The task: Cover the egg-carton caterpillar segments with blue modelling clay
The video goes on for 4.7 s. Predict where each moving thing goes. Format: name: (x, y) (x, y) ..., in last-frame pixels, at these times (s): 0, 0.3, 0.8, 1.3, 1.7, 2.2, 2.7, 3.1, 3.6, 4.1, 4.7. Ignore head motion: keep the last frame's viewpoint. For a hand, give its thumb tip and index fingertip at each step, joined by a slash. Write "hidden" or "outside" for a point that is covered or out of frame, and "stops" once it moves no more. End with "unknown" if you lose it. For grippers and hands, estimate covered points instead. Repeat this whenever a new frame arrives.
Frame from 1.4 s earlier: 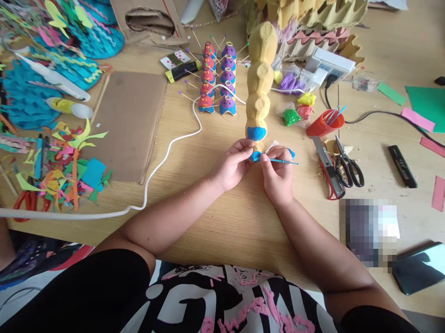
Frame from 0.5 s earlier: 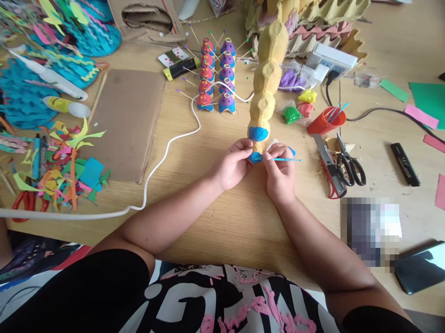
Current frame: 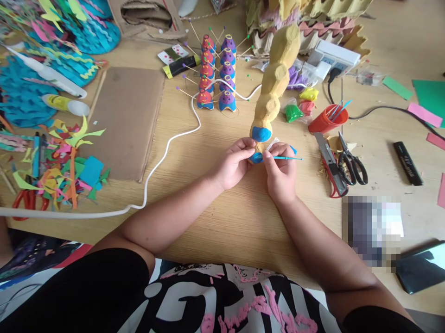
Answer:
thin blue sculpting tool: (282, 157) (282, 157) (281, 157) (284, 158) (283, 156) (284, 156) (283, 156) (289, 150) (283, 148) (278, 153) (279, 154)
left hand: (259, 147)/(251, 146) (258, 147)/(252, 145) (259, 147)/(253, 146) (261, 146)/(253, 147) (261, 148)/(254, 148) (262, 149)/(254, 148) (260, 147)/(252, 147) (257, 147)/(252, 145) (254, 145)/(248, 142) (250, 146)/(246, 143) (249, 145)/(244, 142)
right hand: (264, 151)/(271, 159) (264, 151)/(269, 159) (262, 153)/(268, 159) (265, 152)/(270, 158) (265, 152)/(270, 159) (267, 150)/(271, 158) (266, 151)/(270, 159) (283, 141)/(282, 151) (274, 145)/(276, 150) (264, 150)/(267, 155) (269, 148)/(271, 157)

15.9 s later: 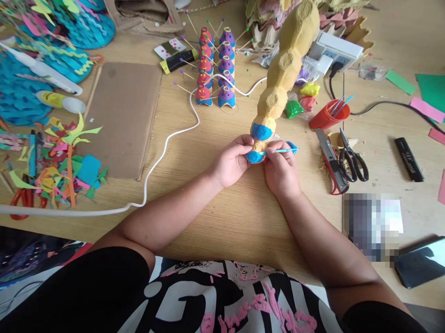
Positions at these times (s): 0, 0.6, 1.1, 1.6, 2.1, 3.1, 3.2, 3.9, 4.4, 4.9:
yellow egg-carton strip with blue clay: (275, 93) (276, 94) (273, 94) (268, 97) (272, 110) stops
thin blue sculpting tool: (280, 150) (279, 151) (280, 149) (284, 151) (288, 153) (285, 158) (285, 158) stops
left hand: (252, 146)/(248, 143) (252, 147)/(248, 143) (255, 144)/(248, 142) (258, 137)/(252, 137) (258, 143)/(257, 141) (254, 143)/(259, 143) stops
right hand: (269, 146)/(272, 154) (268, 146)/(270, 154) (273, 145)/(275, 154) (272, 147)/(272, 155) (276, 146)/(275, 155) (264, 154)/(266, 156) stops

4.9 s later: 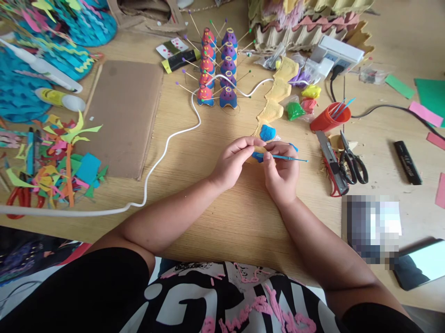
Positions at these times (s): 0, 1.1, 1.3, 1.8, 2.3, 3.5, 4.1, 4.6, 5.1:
yellow egg-carton strip with blue clay: (273, 111) (273, 109) (272, 110) (273, 110) (271, 109) (272, 106) (273, 107) (271, 106) (266, 103)
right hand: (266, 154)/(270, 156) (270, 152)/(271, 155) (268, 153)/(270, 155) (267, 152)/(270, 155) (275, 148)/(275, 154) (274, 149)/(275, 154) (266, 154)/(268, 157) (261, 153)/(267, 157) (267, 155)/(269, 158)

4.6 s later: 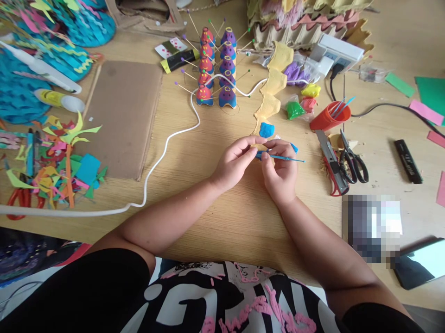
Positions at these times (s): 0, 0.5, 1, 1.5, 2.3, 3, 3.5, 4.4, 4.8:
yellow egg-carton strip with blue clay: (270, 105) (265, 102) (263, 102) (262, 102) (263, 104) (269, 106) (272, 114) (262, 115) (261, 117)
thin blue sculpting tool: (282, 158) (287, 162) (284, 163) (287, 162) (288, 161) (295, 162) (291, 162) (288, 155) (287, 155)
left hand: (260, 147)/(264, 142) (261, 146)/(263, 141) (262, 146)/(262, 140) (261, 144)/(260, 140) (261, 143)/(259, 141) (261, 143)/(259, 140) (259, 141)/(257, 137) (253, 142)/(254, 136) (252, 141)/(253, 136)
right hand: (261, 153)/(267, 156) (267, 154)/(268, 158) (264, 155)/(267, 159) (268, 155)/(268, 158) (269, 153)/(271, 157) (276, 151)/(275, 157) (272, 152)/(270, 158) (272, 145)/(271, 152) (272, 146)/(270, 154)

